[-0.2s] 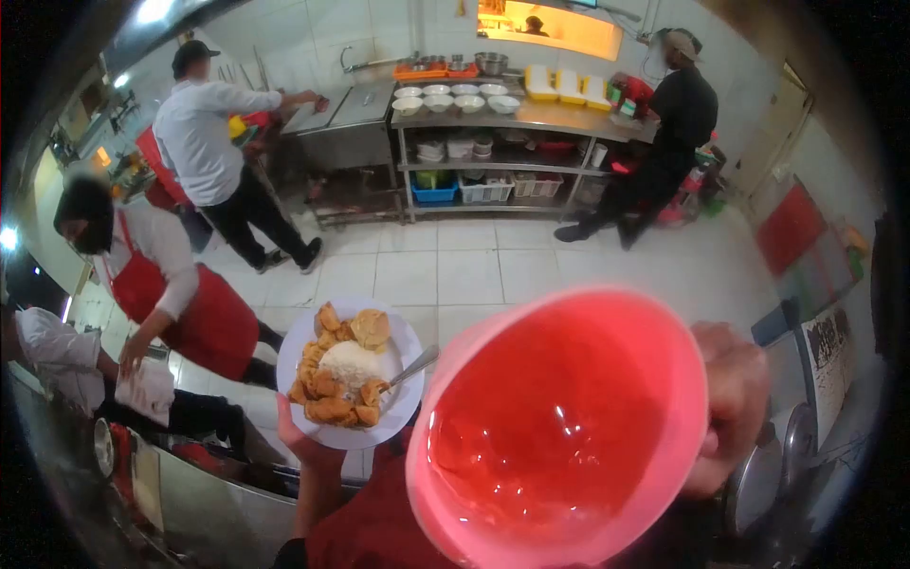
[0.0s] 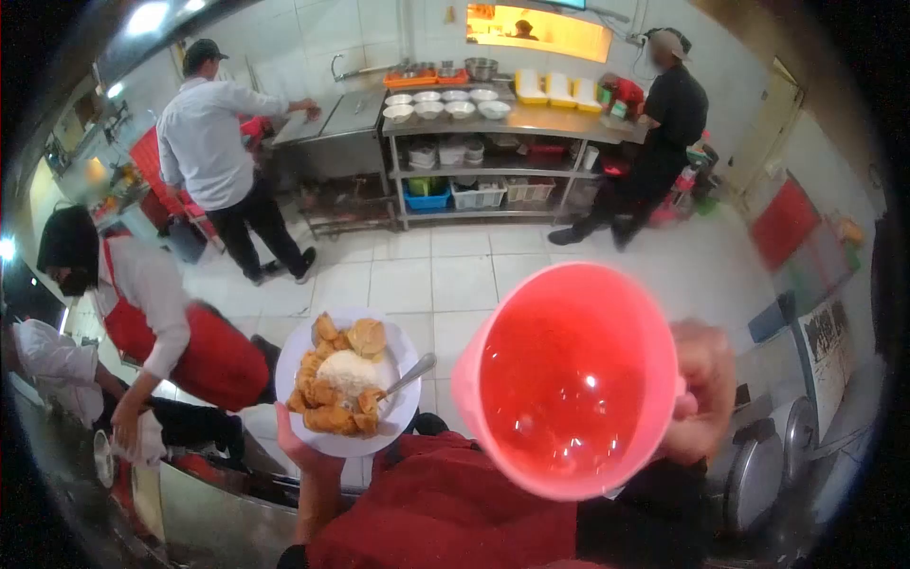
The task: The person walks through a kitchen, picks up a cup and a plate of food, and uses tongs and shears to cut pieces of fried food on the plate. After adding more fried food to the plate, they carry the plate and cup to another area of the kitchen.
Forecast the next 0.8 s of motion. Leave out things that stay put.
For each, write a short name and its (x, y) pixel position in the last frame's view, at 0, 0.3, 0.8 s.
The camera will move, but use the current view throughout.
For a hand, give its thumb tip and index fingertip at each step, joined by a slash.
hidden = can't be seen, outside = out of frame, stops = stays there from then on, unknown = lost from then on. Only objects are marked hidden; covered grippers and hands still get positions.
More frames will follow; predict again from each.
pink plastic cup: (569, 381) (577, 344) (582, 408)
right hand: (615, 441)/(618, 393) (604, 391)/(606, 368) (617, 423)/(608, 437)

